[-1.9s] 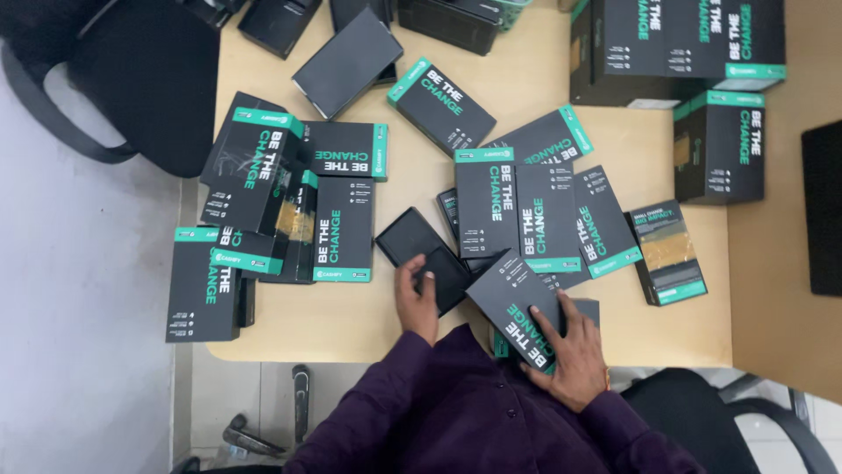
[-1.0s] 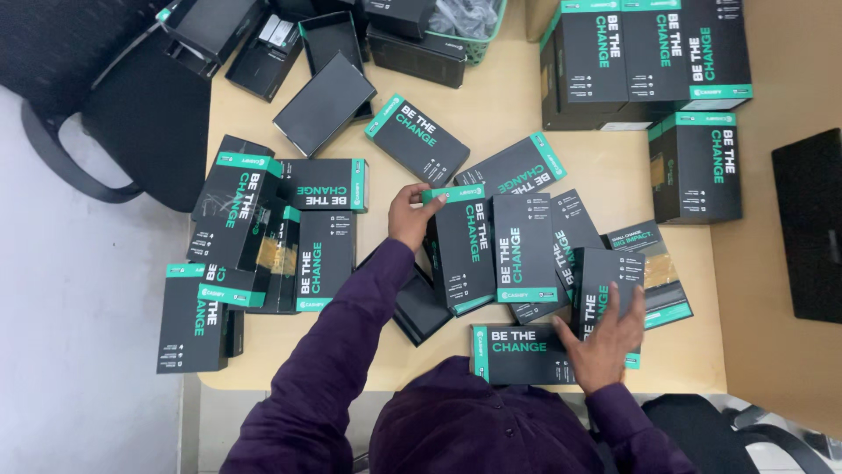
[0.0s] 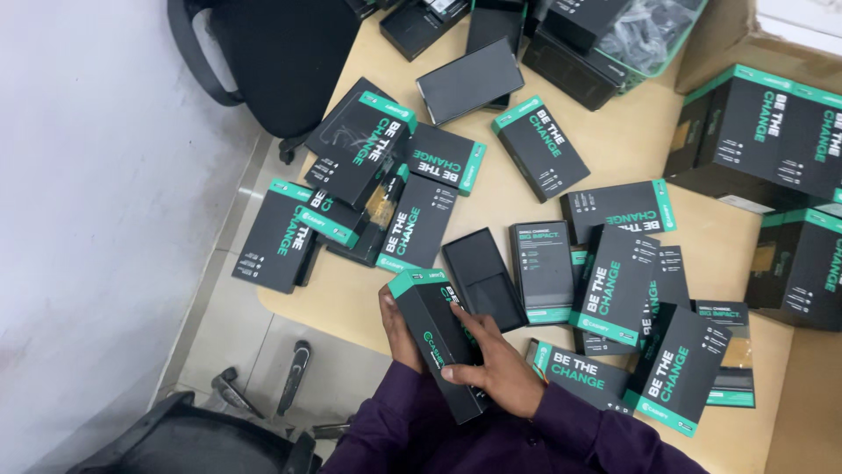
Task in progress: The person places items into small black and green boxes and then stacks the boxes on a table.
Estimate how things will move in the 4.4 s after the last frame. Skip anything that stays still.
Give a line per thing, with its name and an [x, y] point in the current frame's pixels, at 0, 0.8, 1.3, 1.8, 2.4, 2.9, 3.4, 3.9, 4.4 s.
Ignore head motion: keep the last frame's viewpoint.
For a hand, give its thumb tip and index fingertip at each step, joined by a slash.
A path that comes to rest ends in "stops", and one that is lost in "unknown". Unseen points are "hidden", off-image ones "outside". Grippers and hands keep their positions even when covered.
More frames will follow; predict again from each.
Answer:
black and green 'Be The Change' box: [678, 369] [678, 369] [678, 369] [678, 369] [678, 369] [657, 379] [715, 354] [714, 386] [735, 405]
black and green 'Be The Change' box: [441, 342] [426, 299] [660, 301] [743, 250] [740, 250] [721, 242] stops
black and green 'Be The Change' box: [579, 375] [579, 375] [579, 375] [579, 375] [579, 375] [578, 380] [553, 385] [569, 392] [581, 390]
left hand: [383, 295]/[405, 281] [389, 306]/[414, 285] [655, 264]/[642, 248] [714, 288]/[702, 251] [703, 317]/[708, 287] [624, 346]/[631, 333] [549, 385]/[521, 339] [564, 429]/[607, 380] [604, 432]/[623, 362]
right hand: [445, 372]/[455, 300] [423, 363]/[444, 287] [642, 373]/[651, 329] [731, 294]/[739, 256] [731, 292]/[727, 259] [646, 391]/[722, 359] [682, 377]/[754, 345] [681, 408]/[746, 385] [698, 436]/[766, 403]

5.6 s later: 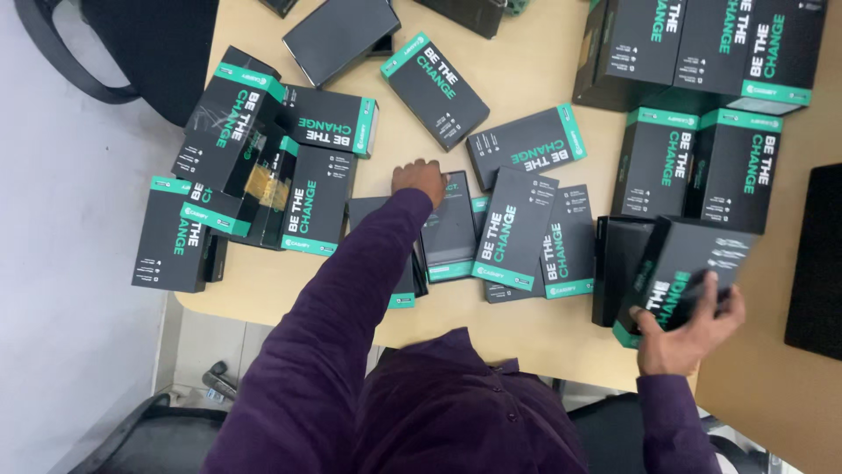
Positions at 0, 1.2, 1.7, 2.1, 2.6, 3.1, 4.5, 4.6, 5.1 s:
black and green 'Be The Change' box: [684, 279] [705, 287] stops
black and green 'Be The Change' box: [378, 237] [391, 256] [405, 267] [413, 268] [412, 280] [398, 285] [486, 184] [550, 180] [575, 173]
black and green 'Be The Change' box: [516, 228] [516, 228] [516, 228] [516, 228] [516, 228] [516, 228] [516, 228] [517, 237] [496, 224]
black and green 'Big Impact' box: [447, 226] [454, 260] [459, 263] [472, 290] stops
left hand: [449, 176]/[435, 164] [370, 262]/[342, 222] [378, 271]/[364, 254] [385, 267]/[376, 257] [374, 272]/[373, 273] [373, 279]/[362, 266] [445, 186]/[449, 176] [495, 214]/[503, 191] [506, 283]/[528, 250]
right hand: [640, 310]/[702, 277] [427, 284]/[433, 232] [447, 291]/[443, 235] [413, 275]/[431, 252] [421, 277]/[433, 267] [420, 281]/[431, 260] [473, 234]/[514, 177] [528, 223]/[574, 172] [567, 206]/[606, 170]

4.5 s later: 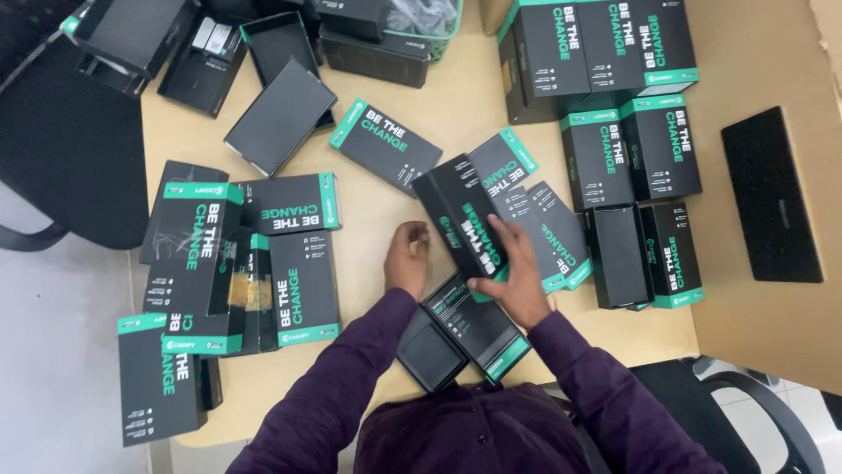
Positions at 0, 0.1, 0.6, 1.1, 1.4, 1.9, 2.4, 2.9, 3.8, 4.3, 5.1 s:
black and green 'Be The Change' box: [463, 224] [524, 201] [544, 183] [558, 194] [591, 213] [600, 177] [575, 155] [572, 148] stops
black and green 'Be The Change' box: [495, 166] [495, 166] [495, 166] [495, 166] [495, 166] [503, 165] [522, 175] [562, 208] [633, 146] [641, 137] [641, 137]
black and green 'Be The Change' box: [529, 230] [504, 266] [476, 260] [459, 274] [487, 275] [487, 275] [487, 275] [487, 275] [487, 275] [466, 286] [468, 309]
black and green 'Be The Change' box: [559, 237] [559, 237] [559, 237] [559, 237] [558, 263] [550, 264] stops
empty black box tray: [618, 255] [618, 255] [618, 255] [620, 263] [650, 279] [642, 280] stops
left hand: [426, 240]/[426, 228] [485, 253]/[485, 229] [516, 317]/[526, 277] [501, 330]/[507, 286] [536, 272]/[545, 236] [517, 187]/[504, 123] [551, 175]/[472, 147] [583, 207]/[511, 194] [627, 195]/[611, 167] [479, 344]/[454, 325] [438, 329]/[437, 309]
right hand: [474, 284]/[496, 217] [523, 257]/[549, 195] [546, 223]/[568, 178] [555, 241]/[574, 200] [579, 249]/[615, 211] [577, 220]/[607, 178] [549, 192]/[581, 160] [604, 243]/[609, 202] [636, 201]/[631, 169] [507, 313]/[508, 267] [479, 378]/[490, 307]

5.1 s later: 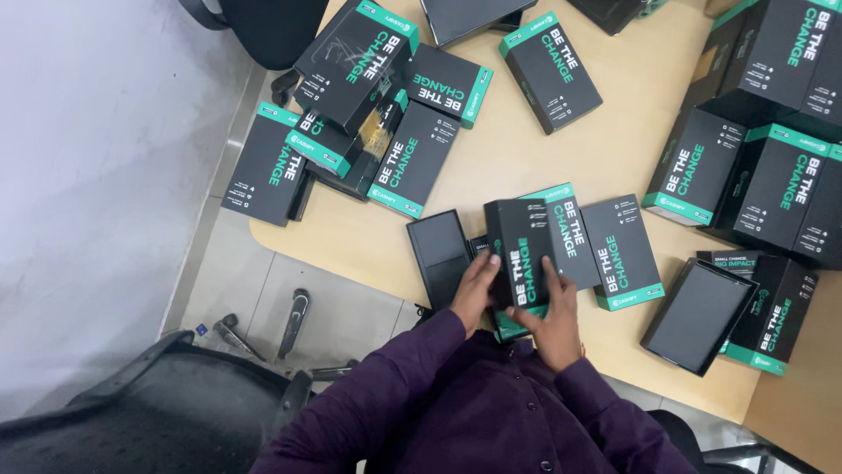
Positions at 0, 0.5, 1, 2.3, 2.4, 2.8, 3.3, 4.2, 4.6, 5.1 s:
black and green 'Be The Change' box: [521, 261] [519, 283] [698, 189] [711, 164] stops
black and green 'Be The Change' box: [621, 252] [621, 252] [621, 252] [624, 253] [636, 260] [664, 277] [777, 262] [569, 274] [504, 259] [505, 249]
black and green 'Big Impact' box: [495, 296] [495, 296] [495, 296] [489, 293] [496, 295] [493, 277] [493, 277] [493, 277] hidden hidden
black inner box tray with insert: [441, 258] [441, 258] [441, 258] [441, 258] [441, 258] [441, 258] [441, 258] [410, 284] [457, 258] [468, 251]
left hand: [490, 260]/[493, 249] [503, 250]/[497, 236] [669, 219]/[657, 187] [525, 309]/[555, 280] [542, 298]/[564, 266] [650, 276]/[646, 257] [758, 293]/[744, 256] [397, 293]/[382, 282] [455, 270]/[440, 244] [472, 252]/[470, 226]
right hand: [509, 314]/[550, 259] [511, 340]/[547, 286] [673, 224]/[707, 197] [601, 297]/[649, 256] [607, 303]/[662, 264] [630, 337]/[679, 299] [737, 320]/[819, 275] [572, 324]/[590, 255] [504, 311]/[528, 236] [501, 297]/[527, 226]

